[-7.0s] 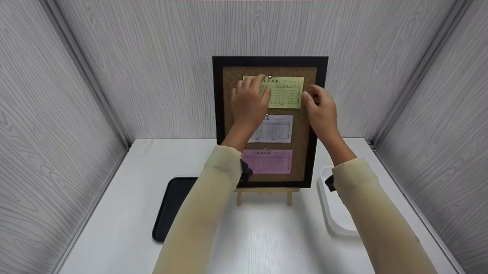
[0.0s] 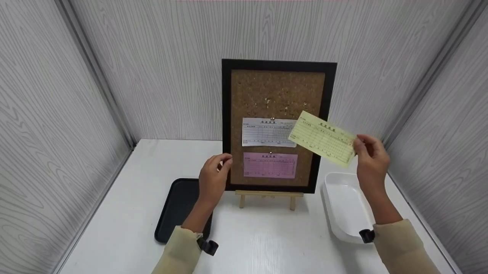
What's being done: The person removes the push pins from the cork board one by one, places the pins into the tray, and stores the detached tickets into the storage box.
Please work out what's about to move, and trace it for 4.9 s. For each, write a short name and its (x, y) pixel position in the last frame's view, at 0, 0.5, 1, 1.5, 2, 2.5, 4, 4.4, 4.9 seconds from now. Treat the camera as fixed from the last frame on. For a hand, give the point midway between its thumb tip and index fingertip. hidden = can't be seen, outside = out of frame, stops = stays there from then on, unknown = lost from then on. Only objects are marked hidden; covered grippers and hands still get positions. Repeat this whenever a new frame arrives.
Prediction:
yellow paper ticket: (324, 139) (350, 170) (358, 187) (363, 194) (356, 199) (352, 202) (347, 209) stops
metal push pin: (231, 157) (217, 178) (206, 190) (195, 197) (191, 203) (192, 204) hidden hidden hidden
left hand: (229, 155) (216, 175) (204, 186) (192, 193) (189, 199) (190, 200) (200, 182) (214, 168) (233, 149)
right hand: (353, 134) (376, 170) (385, 187) (386, 194) (378, 196) (371, 195) (364, 183) (348, 169) (326, 152)

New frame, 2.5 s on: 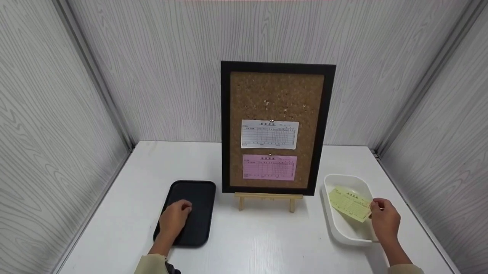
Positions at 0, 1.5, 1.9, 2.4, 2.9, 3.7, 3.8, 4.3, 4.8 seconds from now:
left hand: (189, 203) (199, 184) (214, 170) (232, 152) (254, 134) (271, 118) stops
right hand: (371, 197) (364, 185) (348, 171) (325, 153) (309, 140) (294, 121) (294, 120) (291, 120) (288, 121)

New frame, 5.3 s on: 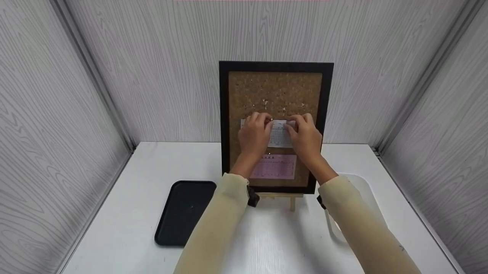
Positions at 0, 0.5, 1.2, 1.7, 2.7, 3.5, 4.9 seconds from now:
metal push pin: (271, 119) (271, 120) (272, 120) (272, 120) (272, 119) (272, 120) (270, 129)
left hand: (268, 117) (269, 117) (269, 117) (269, 117) (270, 117) (270, 118) (268, 127)

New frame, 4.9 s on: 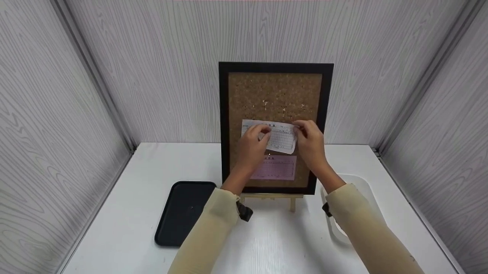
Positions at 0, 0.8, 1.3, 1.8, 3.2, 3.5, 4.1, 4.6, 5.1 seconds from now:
white paper ticket: (271, 136) (286, 148) (318, 163) (351, 187) (354, 202) (351, 206) (351, 212) stops
metal push pin: (270, 130) (239, 164) (224, 178) (210, 188) (195, 213) stops
left hand: (268, 128) (237, 161) (222, 175) (208, 185) (193, 209) (192, 210) (193, 207) (209, 195) (230, 183)
right hand: (290, 123) (313, 139) (351, 160) (380, 183) (377, 198) (372, 198) (379, 197) (358, 188) (334, 180)

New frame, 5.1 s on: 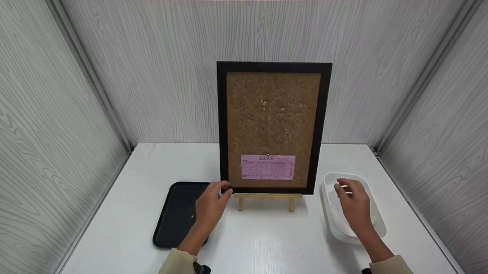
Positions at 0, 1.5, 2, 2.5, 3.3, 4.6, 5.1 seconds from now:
left hand: (228, 183) (262, 155) (266, 152) stops
right hand: (333, 179) (288, 155) (284, 155) (283, 154) (285, 153) (285, 156) (288, 158)

